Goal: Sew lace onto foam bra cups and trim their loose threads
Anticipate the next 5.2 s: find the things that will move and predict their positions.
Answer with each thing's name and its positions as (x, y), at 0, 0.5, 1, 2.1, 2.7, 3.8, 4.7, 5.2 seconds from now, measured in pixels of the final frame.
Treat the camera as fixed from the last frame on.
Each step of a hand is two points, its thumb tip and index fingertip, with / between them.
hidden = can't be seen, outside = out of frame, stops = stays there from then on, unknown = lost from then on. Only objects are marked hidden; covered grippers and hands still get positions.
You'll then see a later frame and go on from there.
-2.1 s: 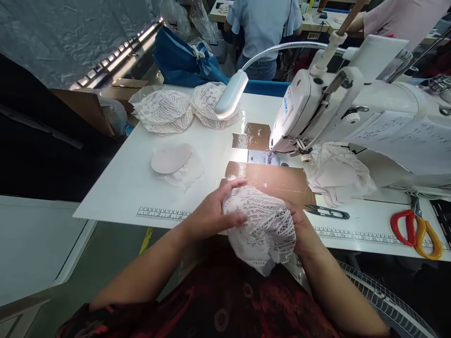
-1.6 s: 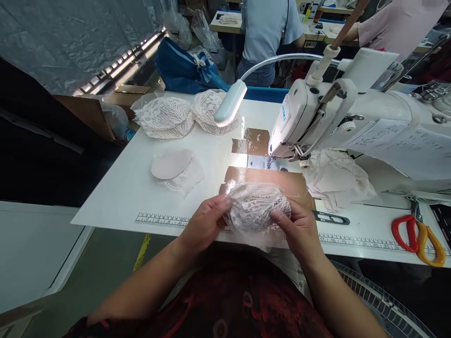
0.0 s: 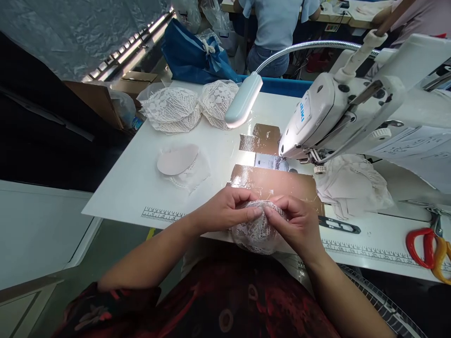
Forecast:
white lace-covered foam bra cup: (258, 226) (258, 228) (247, 166) (256, 161) (256, 160) (257, 191) (258, 182) (257, 181)
left hand: (264, 212)/(264, 214) (264, 198)/(255, 206) (268, 173)/(265, 182) (272, 172)/(278, 168) (262, 168)/(270, 162) (266, 181)/(275, 170) (266, 180)/(263, 184) (264, 188)/(273, 188)
right hand: (266, 209)/(270, 217) (274, 201)/(277, 207) (297, 186)/(288, 184) (286, 185)/(272, 171) (288, 183)/(275, 175) (288, 184)/(276, 177) (292, 182)/(282, 177) (294, 201)/(277, 195)

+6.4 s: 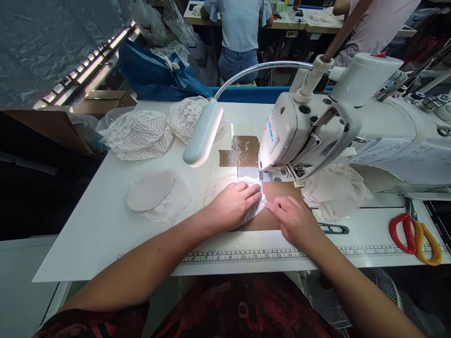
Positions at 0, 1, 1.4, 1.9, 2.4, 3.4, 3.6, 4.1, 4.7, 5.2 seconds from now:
white lace-covered foam bra cup: (241, 196) (239, 175) (237, 173) (236, 173) (242, 201) (242, 187) (242, 182) (239, 175) stops
left hand: (252, 205)/(261, 195) (249, 186)/(260, 181) (249, 183)/(260, 181) (247, 181)/(258, 176) (257, 196)/(246, 197) (251, 193)/(260, 184) (252, 190)/(259, 184) (253, 188)/(257, 179) (253, 195)/(256, 189) (251, 191)/(260, 186)
right hand: (281, 211)/(266, 207) (275, 197)/(263, 191) (274, 195)/(260, 186) (275, 194)/(260, 184) (276, 194)/(262, 188) (273, 194)/(260, 184) (273, 193)/(260, 183) (273, 192)/(259, 183) (272, 193)/(259, 185) (273, 196)/(257, 189)

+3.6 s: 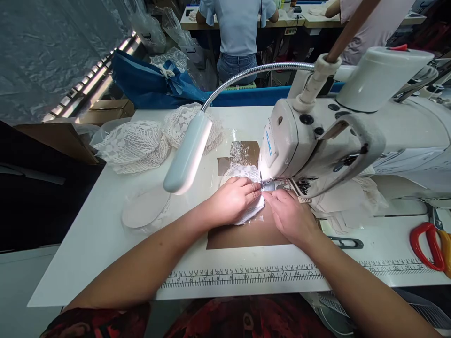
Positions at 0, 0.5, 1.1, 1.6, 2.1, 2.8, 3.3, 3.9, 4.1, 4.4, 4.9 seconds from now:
white lace-covered foam bra cup: (242, 192) (239, 184) (240, 184) (240, 185) (239, 184) (241, 184) (241, 182) (240, 180) (241, 180) (240, 180) (238, 174)
left hand: (254, 201)/(261, 193) (254, 199)/(259, 188) (255, 207)/(257, 200) (252, 203)/(262, 196) (249, 207)/(260, 200) (256, 210)/(258, 204) (257, 209)/(260, 204) (256, 203)/(261, 194) (254, 202)/(259, 192) (256, 205)/(263, 200) (254, 199)/(259, 190)
right hand: (277, 204)/(262, 192) (277, 202)/(261, 192) (275, 203)/(261, 195) (276, 206)/(259, 199) (280, 211)/(264, 204) (280, 204)/(266, 192) (277, 208)/(262, 202) (279, 206)/(264, 196) (278, 204)/(265, 191) (277, 208)/(261, 198) (280, 205)/(262, 195)

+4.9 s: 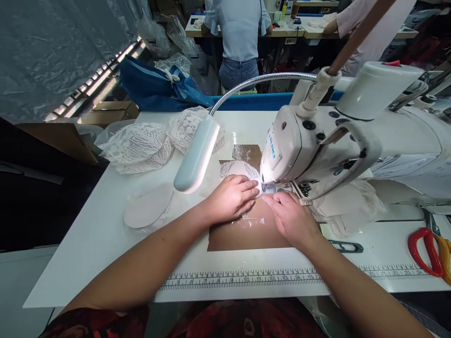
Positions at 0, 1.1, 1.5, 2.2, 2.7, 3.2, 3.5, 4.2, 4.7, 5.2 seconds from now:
white lace-covered foam bra cup: (240, 177) (219, 171) stops
white lace-covered foam bra cup: (151, 207) (151, 242) (258, 236) (253, 229) (247, 222) (248, 218) (246, 218) (243, 209) (245, 205) (245, 205)
left hand: (255, 202)/(260, 192) (147, 226)/(146, 226) (254, 217)/(264, 201) (261, 219)/(264, 203) (256, 214)/(263, 194) (261, 222)/(263, 207) (260, 221)/(261, 209) (255, 212)/(258, 199) (258, 213)/(266, 203) (256, 210)/(261, 199)
right hand: (281, 208)/(263, 197) (276, 212)/(266, 204) (277, 221)/(270, 221) (268, 215)/(264, 200) (267, 212)/(264, 198) (278, 207)/(268, 199) (278, 206)/(267, 200) (278, 210)/(263, 199) (278, 205)/(267, 197) (272, 214)/(261, 210)

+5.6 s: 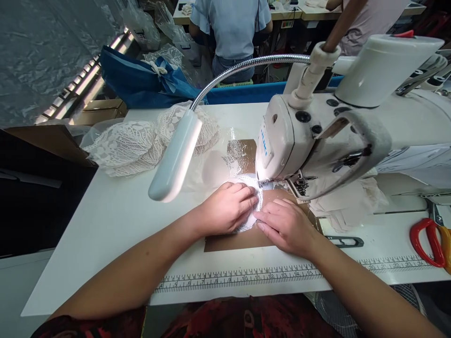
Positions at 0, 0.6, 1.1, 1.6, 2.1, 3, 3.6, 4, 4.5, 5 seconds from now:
white lace-covered foam bra cup: (240, 204) (240, 204) (241, 205) (241, 196) (239, 189) (237, 188) stops
left hand: (251, 212)/(260, 202) (251, 214)/(261, 203) (253, 210)/(261, 197) (250, 201)/(260, 191) (247, 194)/(256, 185) (249, 198)/(242, 205) (251, 213)/(259, 201) (248, 208)/(257, 195) (248, 212)/(258, 207) (247, 214)/(259, 211)
right hand: (261, 223)/(256, 220) (276, 206)/(260, 199) (275, 201)/(261, 194) (274, 203)/(260, 193) (273, 202)/(258, 192) (275, 205)/(258, 198) (279, 211)/(261, 201) (279, 204)/(261, 194) (277, 215)/(259, 212) (279, 213)/(261, 211)

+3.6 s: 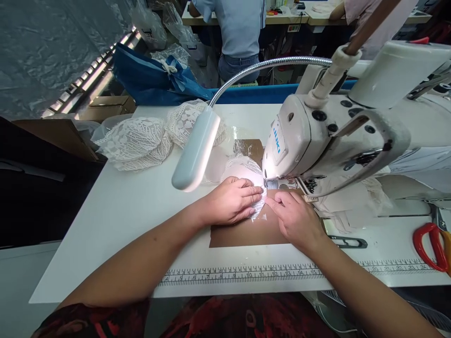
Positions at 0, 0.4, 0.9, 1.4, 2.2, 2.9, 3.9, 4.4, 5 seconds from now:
white lace-covered foam bra cup: (244, 186) (243, 183) (243, 183) (243, 183) (243, 184) (239, 178) (248, 205) (246, 201) (243, 192)
left hand: (256, 211)/(264, 199) (254, 205)/(263, 194) (253, 210)/(263, 206) (253, 211)/(264, 209) (258, 204)/(265, 195) (254, 195)/(264, 189) (263, 215)/(259, 204) (258, 213)/(266, 201) (253, 204)/(263, 195)
right hand: (284, 210)/(266, 200) (284, 203)/(266, 193) (282, 214)/(264, 210) (284, 212)/(266, 209) (281, 215)/(267, 214) (284, 204)/(265, 192) (283, 207)/(273, 202) (276, 219)/(274, 217) (280, 211)/(270, 205)

